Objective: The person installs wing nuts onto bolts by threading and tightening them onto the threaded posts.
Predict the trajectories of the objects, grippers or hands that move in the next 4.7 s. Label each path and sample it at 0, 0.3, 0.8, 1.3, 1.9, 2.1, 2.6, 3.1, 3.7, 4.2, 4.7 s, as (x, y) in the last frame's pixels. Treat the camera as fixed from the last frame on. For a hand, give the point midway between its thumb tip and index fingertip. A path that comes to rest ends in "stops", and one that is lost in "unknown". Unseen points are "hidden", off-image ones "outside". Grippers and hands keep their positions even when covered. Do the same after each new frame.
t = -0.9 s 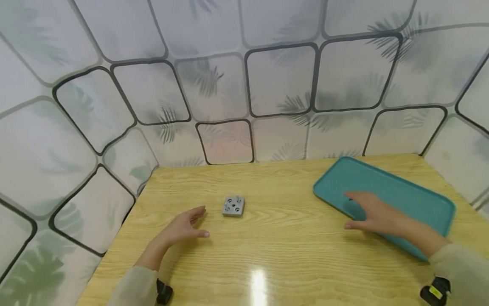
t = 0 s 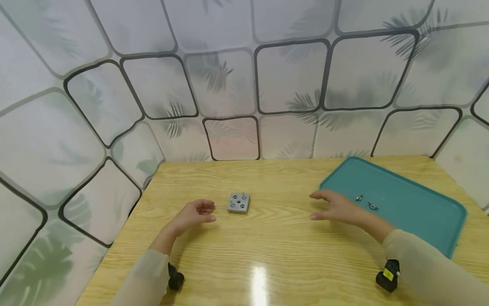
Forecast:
gray square block with threaded posts: (238, 202) (238, 202) (238, 202) (238, 202) (238, 202) (238, 202) (239, 202) (242, 203) (247, 204) (252, 205) (259, 207)
left hand: (216, 210) (218, 209) (225, 204) (228, 203) (231, 203) (231, 202) (232, 203) (234, 204) (239, 205) (245, 207) (251, 209)
right hand: (310, 206) (302, 206) (285, 205) (266, 202) (253, 205) (249, 206) (247, 203) (249, 203) (254, 204) (260, 205) (268, 208)

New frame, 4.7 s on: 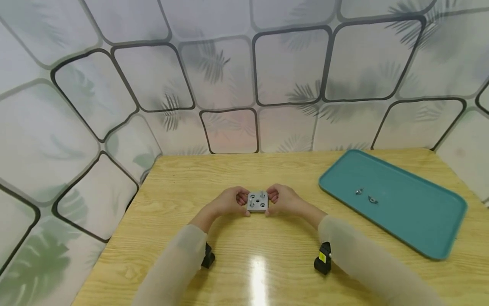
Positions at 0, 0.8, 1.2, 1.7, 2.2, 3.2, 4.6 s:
gray square block with threaded posts: (258, 201) (268, 205) (274, 207) (286, 210) (291, 212) (297, 213) (299, 215)
left hand: (250, 203) (260, 207) (266, 209) (277, 212) (282, 213) (288, 214) (290, 216)
right hand: (266, 203) (277, 206) (283, 208) (295, 211) (301, 213) (306, 214) (310, 215)

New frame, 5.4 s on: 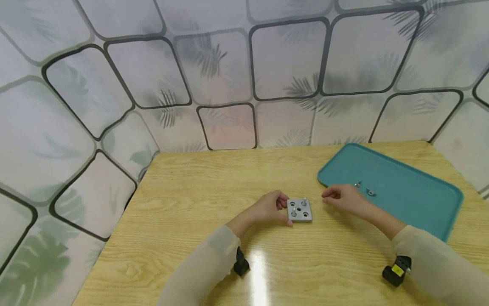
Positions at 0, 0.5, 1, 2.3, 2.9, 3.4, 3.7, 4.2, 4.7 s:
metal wing nut: (371, 193) hidden hidden (370, 191) (369, 189) (356, 187) (347, 189) (336, 195) (324, 205)
right hand: (322, 199) (335, 197) (350, 192) (373, 195) (370, 192) (358, 192) (350, 194) (338, 197) (326, 206)

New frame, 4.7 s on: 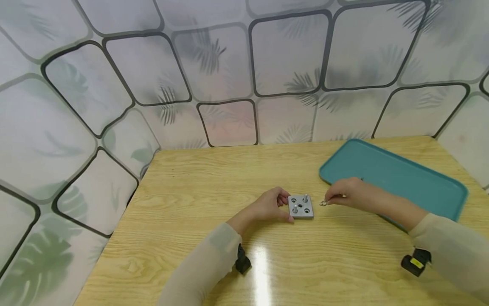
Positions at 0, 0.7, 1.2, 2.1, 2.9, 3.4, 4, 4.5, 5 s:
metal wing nut: (324, 203) (301, 205) (295, 204) stops
right hand: (326, 204) (303, 205) (298, 205) (300, 206) (300, 207) (298, 210) (299, 205) (296, 206) (303, 210)

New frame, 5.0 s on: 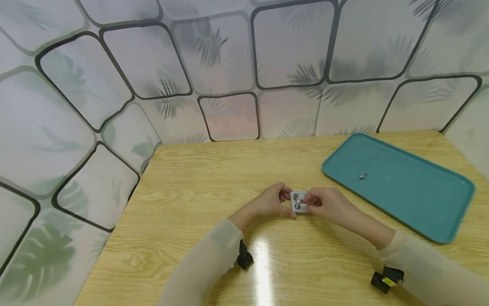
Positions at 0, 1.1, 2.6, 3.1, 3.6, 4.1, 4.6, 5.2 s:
right hand: (306, 206) (296, 201) (297, 202) (300, 204) (304, 204) (299, 201) (302, 203) (302, 205)

